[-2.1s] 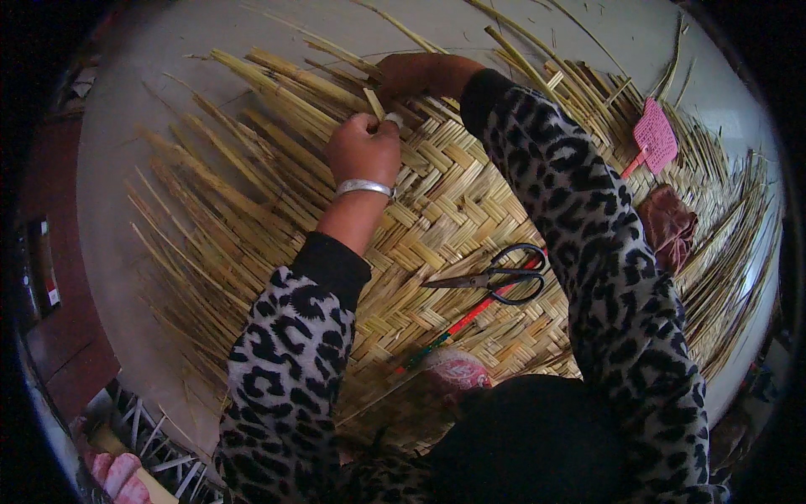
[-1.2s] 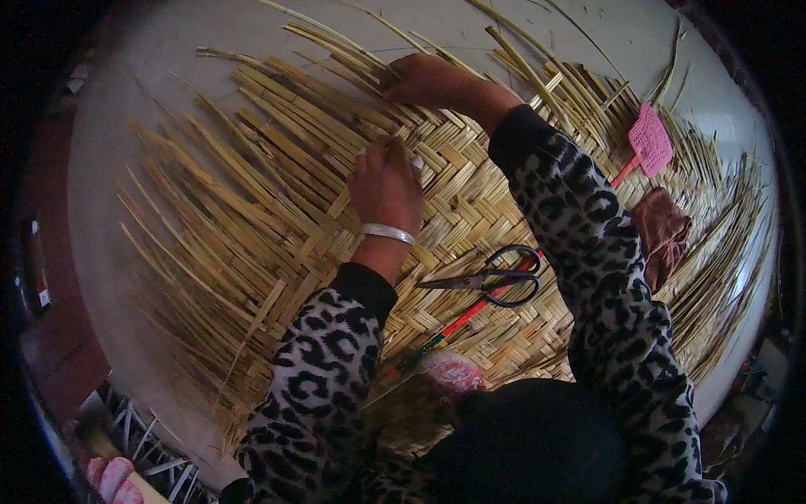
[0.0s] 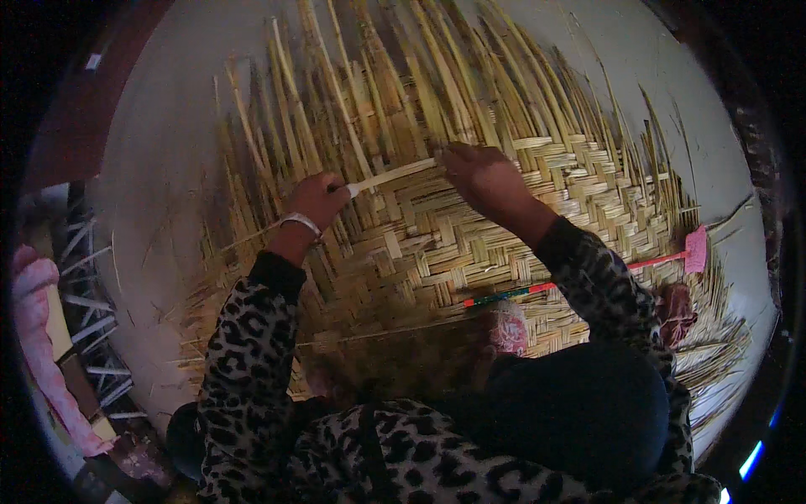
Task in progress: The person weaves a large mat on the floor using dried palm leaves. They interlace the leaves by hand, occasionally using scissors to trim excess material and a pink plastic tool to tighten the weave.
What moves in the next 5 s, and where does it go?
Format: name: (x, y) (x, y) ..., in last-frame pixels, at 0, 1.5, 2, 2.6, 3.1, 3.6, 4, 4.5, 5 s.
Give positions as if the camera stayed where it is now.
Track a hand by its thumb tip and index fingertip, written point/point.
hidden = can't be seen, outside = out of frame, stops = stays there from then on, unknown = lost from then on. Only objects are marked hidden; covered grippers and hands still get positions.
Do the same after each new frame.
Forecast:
long pale dried leaf strip: (365, 185) (288, 134) (319, 205) (267, 222) (261, 147) (273, 133) (260, 156) (266, 146) (271, 140)
left hand: (350, 187)/(339, 192) (343, 151)/(338, 126) (309, 207)/(308, 199) (247, 226)/(252, 218) (284, 194)/(284, 186) (298, 207)/(294, 202) (297, 201)/(291, 196) (289, 175)/(285, 171) (307, 180)/(296, 177)
right hand: (455, 180)/(448, 161) (395, 169)/(387, 159) (404, 175)/(393, 169) (333, 189)/(323, 176) (320, 191)/(342, 192) (323, 192)/(345, 197) (321, 202)/(338, 201) stops

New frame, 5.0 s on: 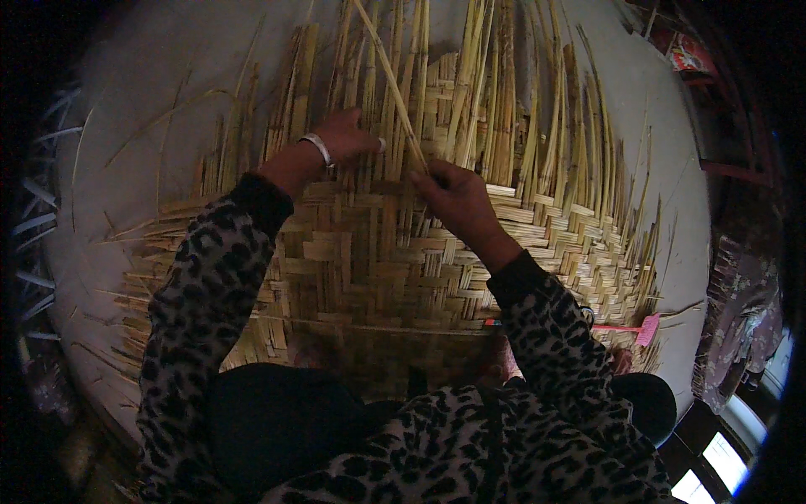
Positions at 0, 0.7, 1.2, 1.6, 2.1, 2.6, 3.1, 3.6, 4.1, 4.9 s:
long pale dried leaf strip: (393, 86) (382, 157) (339, 161) (318, 178) (309, 127) (319, 102) (343, 117) (334, 150) (271, 137) hidden
wide dried leaf strip: hidden hidden (283, 105) (283, 105) (283, 105) (270, 89) (281, 98) (278, 97) (263, 94) (274, 90)
left hand: (378, 143)/(358, 133) (385, 156)/(374, 153) (335, 160)/(332, 150) (300, 181)/(302, 168) (285, 148)/(294, 141) (314, 123)/(310, 112) (323, 156)/(322, 109) (328, 145)/(327, 123) (282, 140)/(283, 129) (304, 118)/(295, 110)
right hand: (414, 178)/(419, 184) (394, 165)/(402, 161) (389, 175)/(393, 162) (381, 184)/(375, 169) (331, 170)/(347, 165) (340, 166)/(354, 169) (344, 159)/(355, 163) (345, 165)/(351, 154) (334, 143)/(334, 140) (329, 111)/(322, 131)

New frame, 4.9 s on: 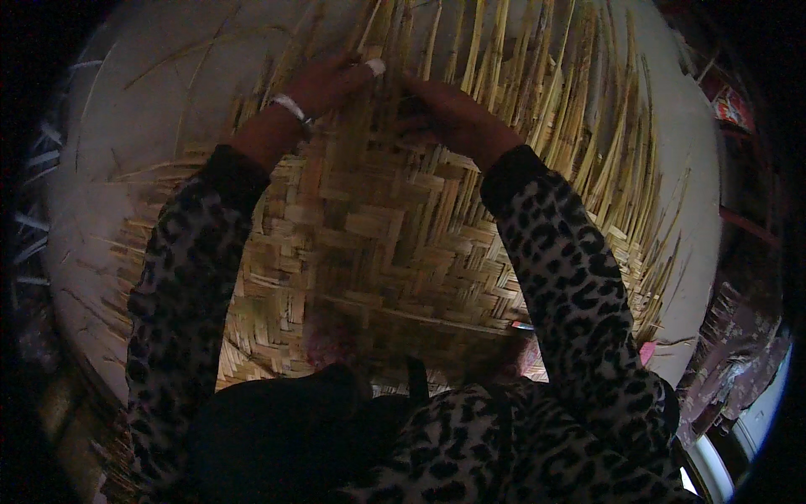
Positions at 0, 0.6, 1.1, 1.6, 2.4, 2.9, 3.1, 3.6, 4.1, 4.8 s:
long pale dried leaf strip: hidden hidden hidden hidden hidden hidden hidden hidden (458, 62) (355, 130)
wide dried leaf strip: (377, 35) (376, 41) (381, 42) (385, 47) (375, 55) (373, 56) (373, 58) (378, 53) (380, 39) (369, 75)
left hand: (375, 77)/(359, 68) (392, 88)/(384, 66) (399, 102)/(366, 79) (402, 108)/(368, 78) (393, 97)/(373, 77) (393, 103)/(383, 83) (398, 94)/(391, 79) (393, 99)/(382, 80) (393, 103)/(383, 78) (382, 126)/(360, 66)
right hand: (408, 77)/(391, 96) (406, 94)/(397, 101) (408, 96)/(400, 99) (402, 111)/(402, 105) (404, 114)/(405, 108) (384, 121)/(390, 118) (391, 123)/(397, 120) (404, 120)/(399, 113) (406, 125)/(402, 121) (399, 127)/(411, 120)

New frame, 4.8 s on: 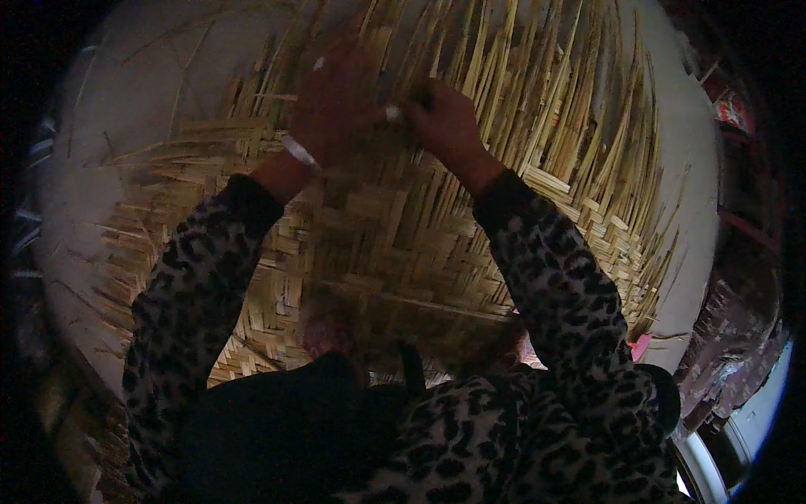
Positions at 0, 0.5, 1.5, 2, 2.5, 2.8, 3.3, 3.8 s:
long pale dried leaf strip: (359, 107) (356, 112) (352, 120) (342, 115) (300, 113) (290, 118) (299, 97) (293, 91)
left hand: (387, 105)/(368, 43) (376, 144)/(369, 85) (337, 111)/(322, 106) (322, 111)/(314, 105) (272, 119)/(276, 109) (266, 126)/(272, 117) (279, 111)/(292, 92) (284, 93)/(288, 73)
right hand: (404, 106)/(416, 100) (417, 128)/(419, 114) (450, 157)/(442, 129) (438, 155)/(431, 132) (402, 133)/(408, 114) (326, 126)/(326, 116) (330, 112)/(332, 102) (328, 114)/(330, 105)

